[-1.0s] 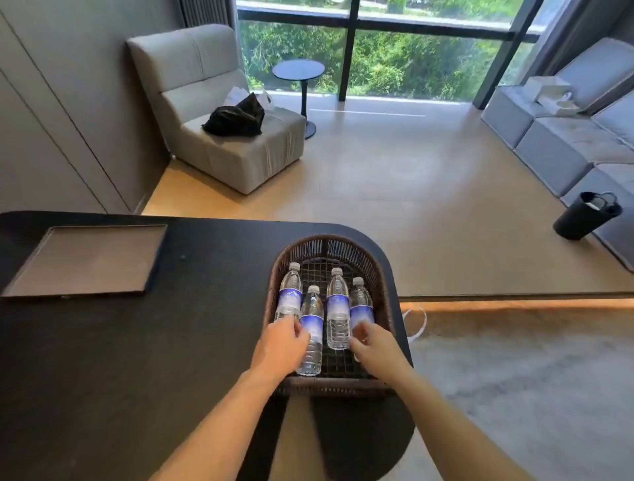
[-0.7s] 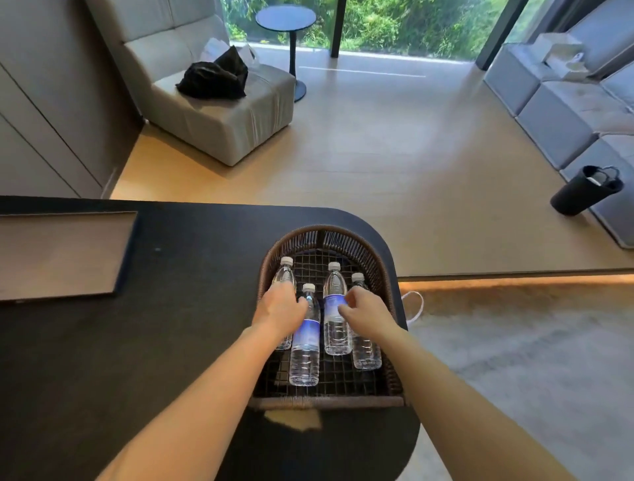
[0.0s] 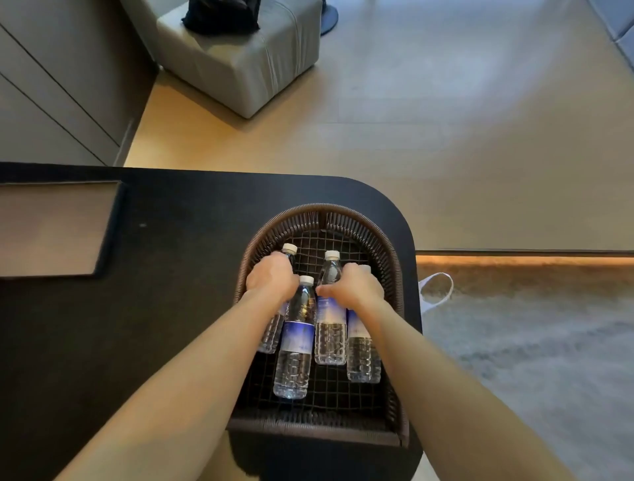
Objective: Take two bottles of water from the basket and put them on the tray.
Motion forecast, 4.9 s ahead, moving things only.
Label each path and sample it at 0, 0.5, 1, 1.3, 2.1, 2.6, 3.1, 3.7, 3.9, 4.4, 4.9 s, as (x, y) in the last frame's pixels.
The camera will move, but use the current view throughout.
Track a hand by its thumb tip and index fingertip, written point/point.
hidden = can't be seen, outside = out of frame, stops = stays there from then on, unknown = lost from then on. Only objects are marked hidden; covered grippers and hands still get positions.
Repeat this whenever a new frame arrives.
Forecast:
clear water bottle with blue label: (276, 300) (274, 314) (234, 333) (105, 377) outside outside outside outside outside outside outside
clear water bottle with blue label: (331, 309) (329, 329) (302, 336) (158, 385) outside outside outside outside stops
left hand: (295, 274)/(280, 268) (293, 317)/(272, 283) (245, 352)/(217, 307) (77, 424)/(56, 355) outside outside outside outside outside outside outside
right hand: (316, 286)/(338, 284) (315, 331)/(326, 292) (283, 351)/(308, 290) (122, 420)/(160, 347) outside outside outside outside outside outside (13, 312)/(49, 298)

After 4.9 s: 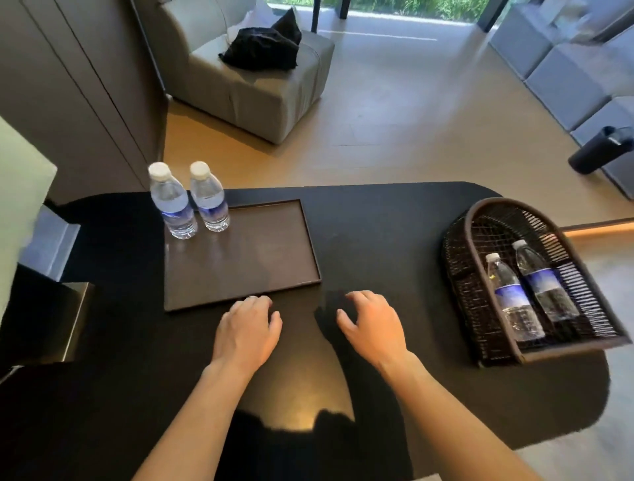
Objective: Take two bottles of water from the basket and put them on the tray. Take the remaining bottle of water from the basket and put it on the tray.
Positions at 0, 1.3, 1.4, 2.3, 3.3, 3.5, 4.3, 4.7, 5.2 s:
clear water bottle with blue label: (512, 298) (512, 298) (512, 298) (526, 302) (530, 326) (461, 341) (196, 271) (173, 242) (168, 232)
clear water bottle with blue label: (544, 281) (544, 281) (544, 281) (540, 285) (549, 304) (497, 322) (248, 259) (223, 235) (210, 227)
left hand: (276, 307)/(271, 302) (536, 286)/(519, 281) (532, 282)/(508, 274) (540, 287)/(513, 275) (547, 325)/(521, 295) (479, 340)/(447, 307) (220, 271)/(177, 245) (194, 246)/(159, 224) (187, 239)/(154, 213)
right hand: (339, 309)/(347, 296) (572, 287)/(571, 282) (562, 278)/(561, 272) (535, 275)/(537, 263) (551, 322)/(552, 272) (495, 340)/(499, 289) (240, 276)/(246, 234) (212, 249)/(222, 213) (198, 238)/(213, 205)

